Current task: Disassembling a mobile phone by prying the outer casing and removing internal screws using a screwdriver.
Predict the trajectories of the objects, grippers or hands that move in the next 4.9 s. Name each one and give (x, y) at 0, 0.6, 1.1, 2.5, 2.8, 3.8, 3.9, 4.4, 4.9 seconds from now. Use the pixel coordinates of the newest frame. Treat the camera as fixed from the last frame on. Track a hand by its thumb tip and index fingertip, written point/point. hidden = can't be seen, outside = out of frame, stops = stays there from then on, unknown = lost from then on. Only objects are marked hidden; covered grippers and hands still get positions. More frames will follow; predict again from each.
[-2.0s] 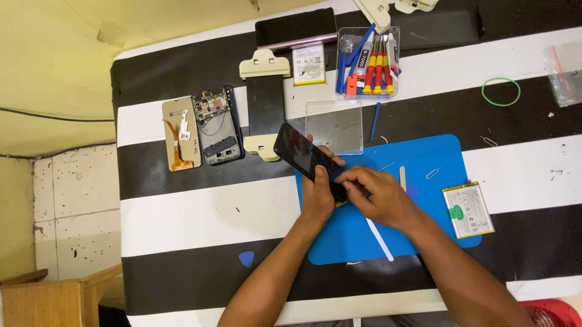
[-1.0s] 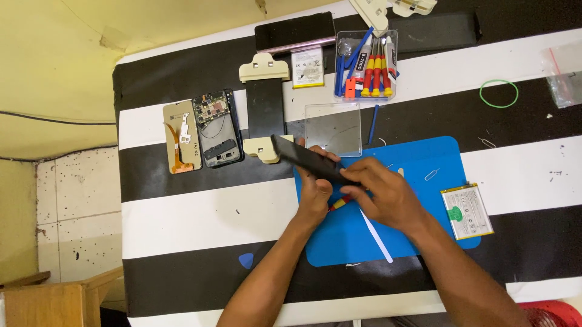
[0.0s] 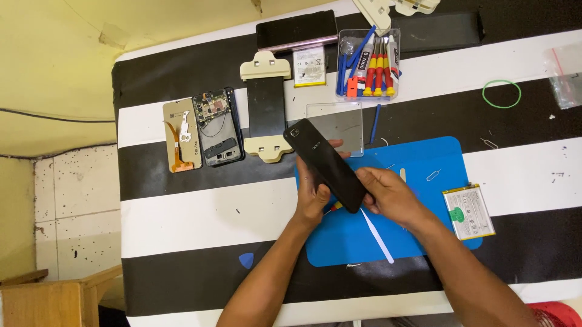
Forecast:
black smartphone: (326, 165) (321, 163) (344, 159) (344, 158) (294, 156) (306, 160) stops
left hand: (322, 188)/(316, 135) (350, 195)/(337, 151) (369, 208)/(322, 137) (361, 191)/(317, 139) (324, 174)/(284, 139) (323, 184)/(321, 142) (323, 190)/(320, 138) stops
right hand: (360, 169)/(355, 192) (355, 169)/(355, 193) (354, 193)/(353, 194) (363, 182)/(362, 180) (378, 168)/(372, 161) (416, 139)/(414, 137) (418, 139)/(416, 138) (426, 132)/(422, 135) (420, 134)/(417, 135)

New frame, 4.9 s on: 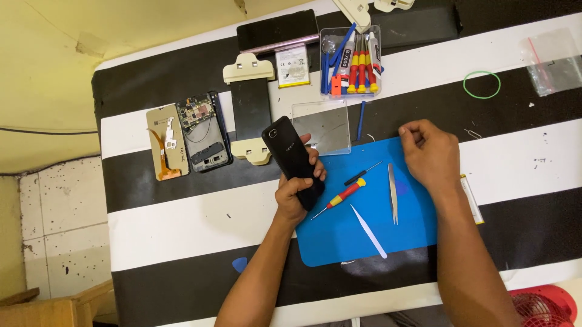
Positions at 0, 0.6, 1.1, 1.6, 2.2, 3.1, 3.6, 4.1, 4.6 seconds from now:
blue plastic prying pick: (401, 188) (401, 188) (401, 188) (403, 174) (355, 176) (351, 176) hidden hidden hidden
left hand: (311, 187)/(309, 134) (311, 185)/(308, 135) (287, 175)/(302, 136) (294, 184)/(307, 138) (316, 169)/(297, 149) (318, 164)/(300, 155) (324, 163)/(302, 151) (327, 162)/(303, 153) (328, 162)/(308, 156)
right hand: (407, 128)/(404, 130) (401, 137)/(399, 134) (400, 201)/(393, 167) (405, 180)/(399, 171) (359, 176)/(350, 163) (347, 175)/(347, 175) (342, 177)/(343, 177) (339, 176)/(340, 184) (338, 172)/(338, 182)

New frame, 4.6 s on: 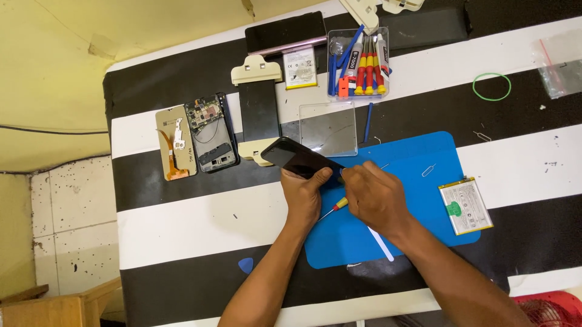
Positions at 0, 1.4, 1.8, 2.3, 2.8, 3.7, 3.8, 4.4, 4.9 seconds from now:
black smartphone: (305, 161) (324, 170) (316, 165) (296, 161) (292, 167) (296, 163) (304, 159) (335, 174) (340, 176)
blue plastic prying pick: hidden hidden (361, 172) (352, 178) hidden hidden hidden (371, 165) hidden
left hand: (335, 164)/(314, 158) (359, 181)/(338, 169) (337, 172)/(318, 157) (301, 159)/(301, 150) (298, 164)/(298, 152) (294, 165)/(297, 151) (299, 164)/(309, 146) (334, 189)/(330, 173) (339, 181)/(331, 181)
right hand: (344, 174)/(344, 184) (351, 168)/(350, 175) (362, 170)/(364, 172) (347, 177)/(349, 177) (341, 175)/(345, 180) (336, 173)/(340, 163) (347, 164)/(349, 156) (364, 166)/(361, 156) (367, 144)/(371, 156)

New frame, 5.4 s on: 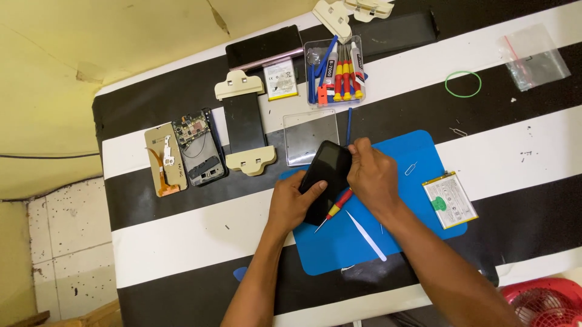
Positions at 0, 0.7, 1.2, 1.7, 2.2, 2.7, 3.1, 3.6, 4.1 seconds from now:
black smartphone: (326, 181) (325, 194) (318, 190) (311, 181) (296, 176) (286, 175) stops
left hand: (325, 182)/(320, 186) (327, 177)/(326, 162) (315, 170)/(312, 161) (288, 160)/(295, 154) (266, 156)/(284, 150) (252, 156)/(269, 147) (250, 160)/(272, 149) (247, 170)/(264, 154) (247, 169)/(247, 159)
right hand: (351, 145)/(352, 158) (346, 142)/(349, 156) (341, 153)/(341, 165) (332, 163)/(334, 176) (325, 173)/(330, 184) (324, 176)/(328, 187) (324, 177)/(328, 187) (326, 179)/(327, 189) (322, 193)/(316, 189)

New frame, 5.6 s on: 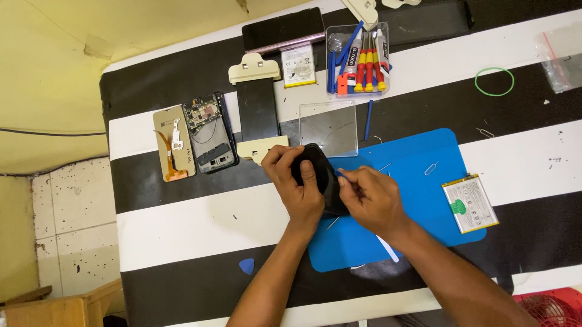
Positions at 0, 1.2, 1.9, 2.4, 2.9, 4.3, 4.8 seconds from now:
black smartphone: (322, 180) (316, 187) (317, 191) (321, 191) (320, 192) (313, 186) (313, 186)
blue plastic prying pick: (340, 174) (333, 188) hidden hidden hidden (349, 187) (344, 189)
left hand: (303, 159)/(303, 149) (312, 158)/(296, 158) (307, 157)/(295, 156) (310, 155)/(298, 153) (305, 155)/(293, 157) (285, 153)/(275, 156) (286, 152)/(276, 156)
right hand: (340, 176)/(341, 182) (333, 195)/(331, 195) (340, 217)/(342, 212) (345, 227)/(346, 213) (347, 203)/(337, 198) (347, 186)/(344, 192) (342, 188)/(341, 195)

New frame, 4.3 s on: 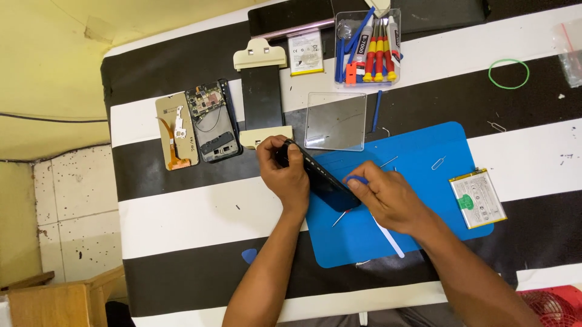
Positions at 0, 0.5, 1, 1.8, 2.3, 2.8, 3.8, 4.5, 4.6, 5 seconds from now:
left hand: (291, 143)/(280, 146) (292, 142)/(281, 146) (294, 143)/(283, 147) (299, 143)/(286, 145) (297, 142)/(285, 145) (296, 142)/(284, 144) (299, 142)/(285, 144) (305, 143)/(291, 145) stops
right hand: (354, 179)/(350, 184) (349, 181)/(347, 188) (342, 185)/(357, 201) (349, 183)/(361, 201) (363, 197)/(370, 214) (364, 194)/(367, 209) (345, 174)/(353, 192) (358, 188)/(364, 204) (359, 188)/(362, 203) (360, 190)/(367, 207)

